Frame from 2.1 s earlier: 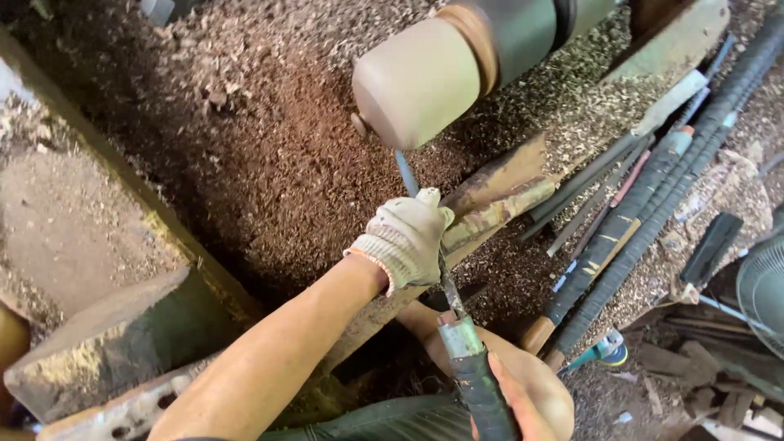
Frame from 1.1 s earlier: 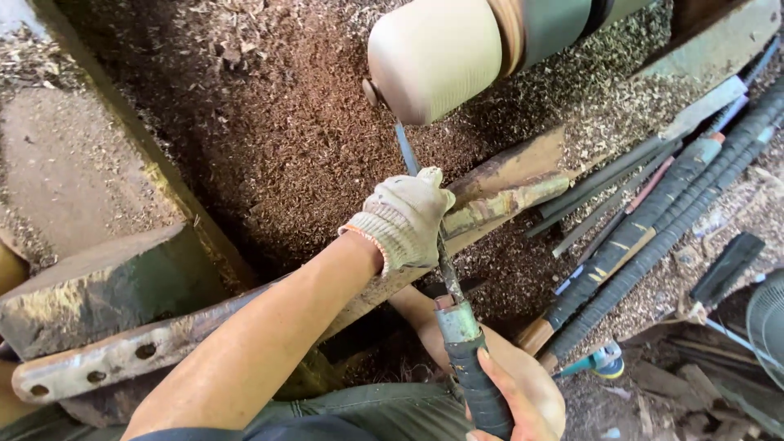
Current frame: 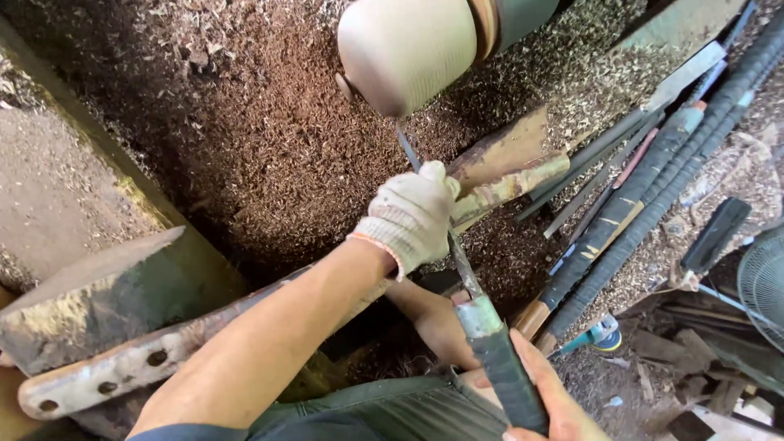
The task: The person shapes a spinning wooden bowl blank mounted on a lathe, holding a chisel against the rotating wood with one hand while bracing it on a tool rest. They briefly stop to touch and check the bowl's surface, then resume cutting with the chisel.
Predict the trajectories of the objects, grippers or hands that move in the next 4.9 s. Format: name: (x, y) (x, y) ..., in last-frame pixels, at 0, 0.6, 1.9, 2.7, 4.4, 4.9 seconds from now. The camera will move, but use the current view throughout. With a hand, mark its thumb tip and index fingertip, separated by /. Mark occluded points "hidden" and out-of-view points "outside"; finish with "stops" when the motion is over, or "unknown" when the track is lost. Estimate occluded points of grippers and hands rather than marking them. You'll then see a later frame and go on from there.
long chisel with black-wrapped handle: (478, 316) (481, 316) (492, 313) (466, 320) (460, 304) (644, 313)
left hand: (449, 206)/(434, 192) (440, 236)/(443, 210) (441, 238)/(436, 214) (437, 237)/(441, 209) (443, 222)/(472, 172) (454, 53)/outside
right hand: outside/(502, 360) (504, 428)/(512, 342) (526, 422)/(525, 338) (477, 431)/(494, 358) unknown

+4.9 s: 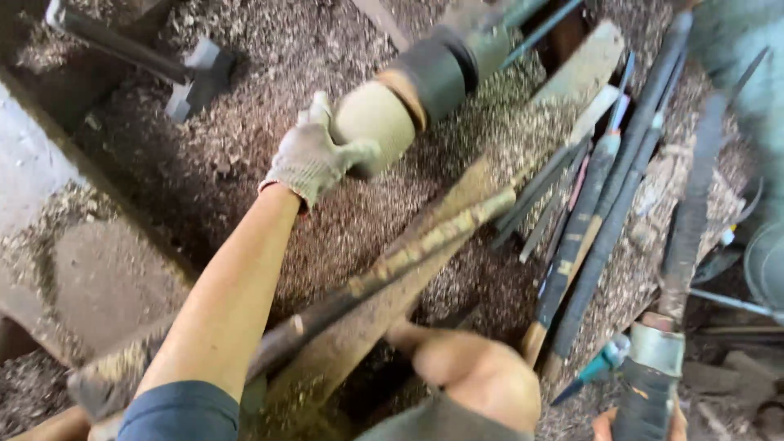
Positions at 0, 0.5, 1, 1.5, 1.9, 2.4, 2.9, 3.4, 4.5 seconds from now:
long chisel with black-wrapped handle: (595, 325) (758, 305) (527, 316) (509, 285) (511, 273) (497, 285) (482, 296) (497, 277) (486, 287)
notched wooden tool rest bar with holes: (298, 327) (298, 327) (290, 331) (286, 345) stops
left hand: (373, 159)/(326, 106) (368, 187)/(319, 135) (314, 300)/(305, 298) (417, 230)/(429, 199) (426, 225)/(424, 204) (422, 227)/(426, 206) (428, 209)/(422, 202) (418, 215)/(412, 206) (424, 231)/(429, 205)

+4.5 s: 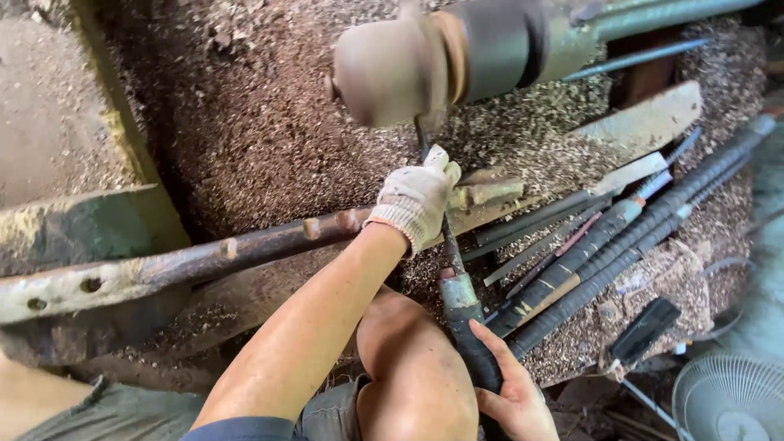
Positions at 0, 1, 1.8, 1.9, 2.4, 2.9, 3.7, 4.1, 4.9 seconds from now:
long chisel with black-wrapped handle: (458, 292) (456, 294) (455, 296) (459, 297) (474, 286) (449, 294) (469, 290) (462, 283) (457, 287)
left hand: (428, 206)/(446, 181) (421, 207)/(434, 185) (434, 194)/(435, 182) (438, 192)/(436, 184) (418, 208)/(421, 188) (413, 211)/(427, 187) (425, 199)/(444, 174) (424, 198)/(437, 180) (431, 198)/(439, 172)
right hand: (467, 400)/(471, 327) (473, 401)/(467, 330) (463, 407)/(466, 336) (468, 407)/(470, 335) (510, 391)/(495, 316) (459, 405)/(457, 326) (481, 398)/(475, 318) (473, 392)/(466, 320) (463, 398)/(461, 323)

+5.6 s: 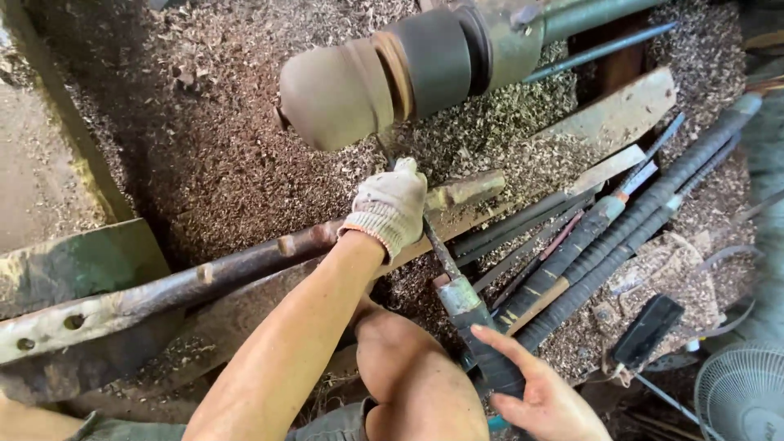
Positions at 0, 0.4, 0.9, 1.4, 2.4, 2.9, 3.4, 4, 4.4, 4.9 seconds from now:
left hand: (404, 210)/(405, 198) (411, 192)/(405, 183) (408, 210)/(410, 191) (408, 194)/(406, 179) (404, 218)/(409, 194) (407, 211)/(411, 177) (403, 222)/(405, 198) (410, 218)/(411, 199) (408, 219)/(407, 193) (405, 224)/(407, 195)
right hand: (495, 405)/(473, 330) (469, 413)/(461, 339) (499, 404)/(480, 334) (491, 408)/(475, 336) (506, 406)/(485, 333) (475, 416)/(467, 346) (515, 399)/(489, 322) (520, 405)/(497, 332) (497, 413)/(481, 340) (467, 414)/(463, 339)

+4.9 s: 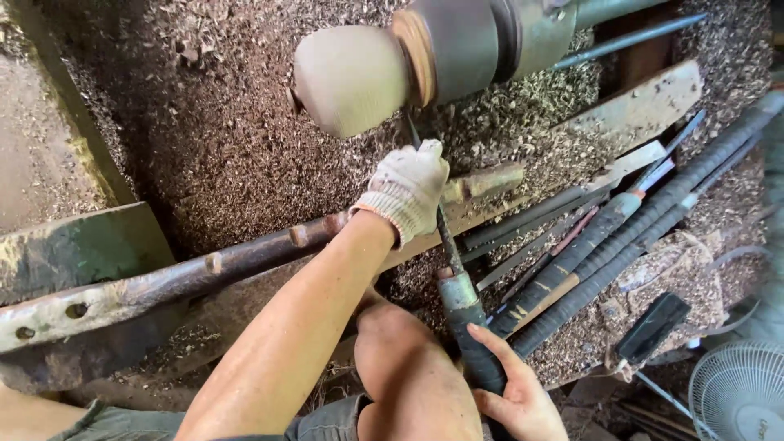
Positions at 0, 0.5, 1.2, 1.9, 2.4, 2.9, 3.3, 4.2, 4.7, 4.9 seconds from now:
long chisel with black-wrapped handle: (458, 292) (495, 272) (490, 280) (474, 285) (478, 279) (479, 277) (476, 276) (475, 289) (485, 283) (492, 283)
left hand: (420, 208)/(424, 178) (431, 199)/(427, 182) (437, 203)/(432, 188) (433, 207)/(429, 174) (427, 200)/(430, 176) (432, 198)/(432, 177) (431, 196)/(432, 173) (429, 180)/(463, 136) (424, 194)/(431, 164) (426, 198)/(429, 168)
right hand: (473, 401)/(472, 327) (542, 379)/(513, 307) (528, 389)/(508, 317) (497, 394)/(489, 326) (507, 387)/(492, 316) (513, 385)/(493, 316) (506, 385)/(487, 317) (491, 399)/(505, 314) (529, 397)/(510, 316) (537, 394)/(508, 308)

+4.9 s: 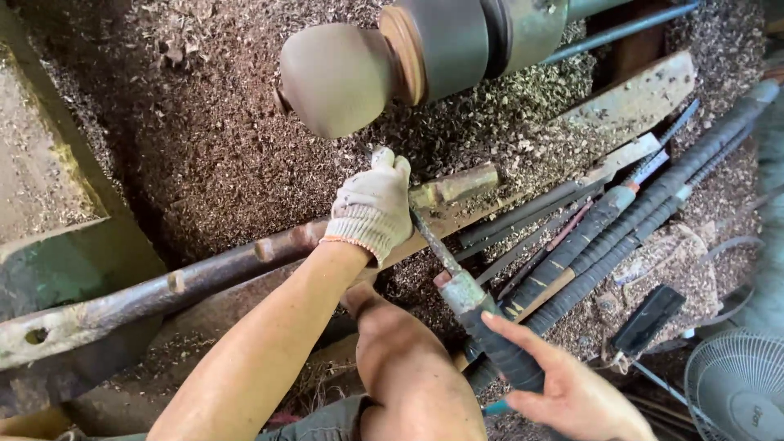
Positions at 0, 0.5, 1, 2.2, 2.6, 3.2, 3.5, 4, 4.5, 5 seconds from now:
long chisel with black-wrapped handle: (462, 293) (447, 301) (429, 306) (489, 273) (474, 290) (451, 301) (457, 300) (445, 304) (449, 303) (482, 280)
right hand: (505, 403)/(481, 316) (477, 421)/(465, 342) (443, 422)/(442, 342) (545, 369)/(523, 302) (527, 400)/(511, 334) (472, 405)/(473, 341) (492, 412)/(479, 338) (469, 417)/(461, 341) (471, 413)/(466, 342) (543, 382)/(515, 315)

